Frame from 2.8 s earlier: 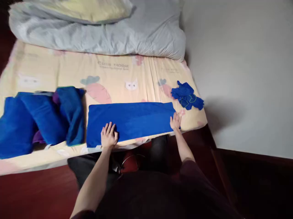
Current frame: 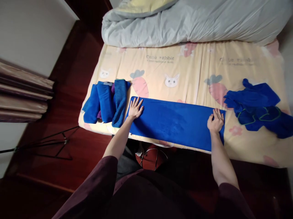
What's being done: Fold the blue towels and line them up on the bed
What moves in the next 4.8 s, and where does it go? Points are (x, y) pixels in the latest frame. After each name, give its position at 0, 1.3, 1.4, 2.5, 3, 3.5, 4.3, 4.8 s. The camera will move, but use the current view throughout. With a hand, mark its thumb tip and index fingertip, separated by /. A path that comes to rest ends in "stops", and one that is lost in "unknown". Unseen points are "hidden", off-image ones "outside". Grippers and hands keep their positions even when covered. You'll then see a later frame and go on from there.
left hand: (143, 107)/(143, 100) (143, 104)/(142, 98) (142, 104)/(141, 98) (126, 142)/(126, 134) (126, 129)/(129, 120) (118, 127)/(119, 119) (132, 146)/(134, 138) (170, 152)/(171, 147)
right hand: (213, 115)/(213, 109) (212, 115)/(213, 109) (212, 115)/(213, 109) (221, 157)/(225, 151) (209, 156)/(214, 147) (206, 160)/(210, 151) (219, 144)/(224, 139) (174, 110)/(173, 108)

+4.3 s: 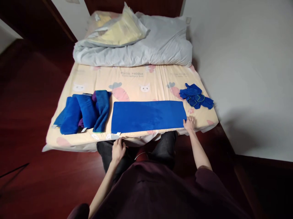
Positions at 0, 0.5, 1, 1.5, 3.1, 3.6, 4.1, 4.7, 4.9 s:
blue towel with white tag: (149, 116) (149, 116) (149, 116) (149, 116) (147, 115) (134, 96) (138, 100) (142, 100) (142, 101)
left hand: (124, 142)/(124, 136) (157, 135)/(157, 133) (154, 132)/(155, 130) (154, 129)/(155, 128) (123, 115)/(123, 120) (89, 73)/(87, 75) (86, 60)/(83, 65) (92, 66)/(85, 60) (88, 63)/(86, 60)
right hand: (184, 119)/(186, 116) (152, 105)/(151, 105) (153, 102)/(150, 100) (150, 101)/(151, 102) (156, 85)/(159, 85) (166, 80)/(168, 75) (178, 80)/(178, 76) (182, 84)/(184, 77) (184, 85)/(185, 80)

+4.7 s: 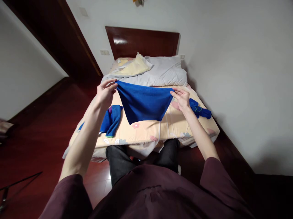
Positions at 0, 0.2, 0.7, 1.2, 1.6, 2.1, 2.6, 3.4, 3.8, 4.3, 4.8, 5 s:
blue towel with white tag: (145, 103) (145, 103) (147, 110) (144, 105) (144, 109) (145, 121) (145, 122) (145, 125) stops
left hand: (119, 84)/(116, 82) (118, 83)/(116, 82) (120, 96)/(117, 94) (127, 89)/(124, 88) (127, 117)/(126, 114) (130, 133)/(128, 132) (132, 135)/(130, 134) (132, 132)/(129, 132) (133, 121)/(129, 122) (134, 115)/(133, 114) (133, 112)/(133, 112) (133, 111)/(133, 111)
right hand: (170, 92)/(172, 89) (171, 92)/(173, 90) (176, 101)/(179, 99) (165, 94)/(168, 93) (160, 118)/(162, 117) (158, 130)/(161, 131) (158, 132)/(161, 132) (158, 130)/(162, 129) (156, 120)/(159, 120) (154, 112)/(156, 112) (154, 110)/(155, 112) (154, 110)/(155, 111)

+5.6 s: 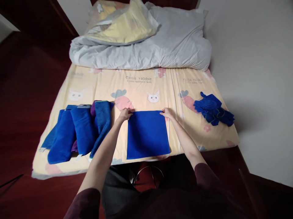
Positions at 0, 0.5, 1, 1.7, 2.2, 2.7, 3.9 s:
left hand: (132, 114)/(132, 113) (140, 115)/(139, 108) (143, 127)/(140, 119) (129, 161)/(126, 150) (128, 157)/(127, 153) (129, 154)/(128, 156) (129, 165)/(130, 159)
right hand: (160, 113)/(161, 112) (152, 115)/(152, 109) (153, 125)/(154, 117) (162, 148)/(164, 139) (170, 151)/(169, 149) (167, 148)/(168, 151) (169, 155)/(170, 154)

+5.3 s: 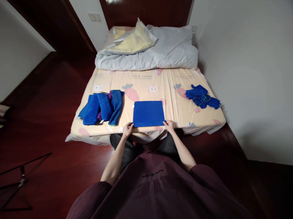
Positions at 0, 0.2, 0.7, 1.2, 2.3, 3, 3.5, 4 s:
left hand: (134, 124)/(134, 124) (135, 123)/(134, 123) (133, 123)/(133, 124) (134, 123)/(133, 124) (133, 123)/(132, 123) (133, 125)/(133, 124) (140, 129)/(142, 122) (138, 125)/(142, 121)
right hand: (163, 122)/(163, 121) (163, 121)/(163, 121) (164, 121)/(163, 122) (164, 121)/(163, 122) (163, 122)/(163, 122) (164, 123)/(160, 122) (158, 127)/(156, 123) (161, 125)/(155, 121)

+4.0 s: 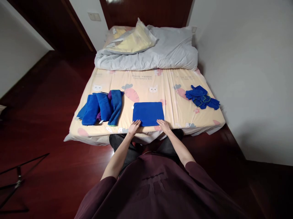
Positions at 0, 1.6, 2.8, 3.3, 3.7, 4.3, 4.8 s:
left hand: (138, 126)/(142, 121) (133, 124)/(132, 125) (133, 124)/(132, 121) (140, 129)/(143, 123) (138, 127)/(143, 121) (132, 127)/(134, 122) (132, 124)/(132, 123)
right hand: (161, 125)/(155, 121) (161, 121)/(165, 124) (162, 121)/(161, 117) (156, 128)/(153, 124) (160, 126)/(154, 121) (162, 124)/(159, 120) (162, 122)/(162, 120)

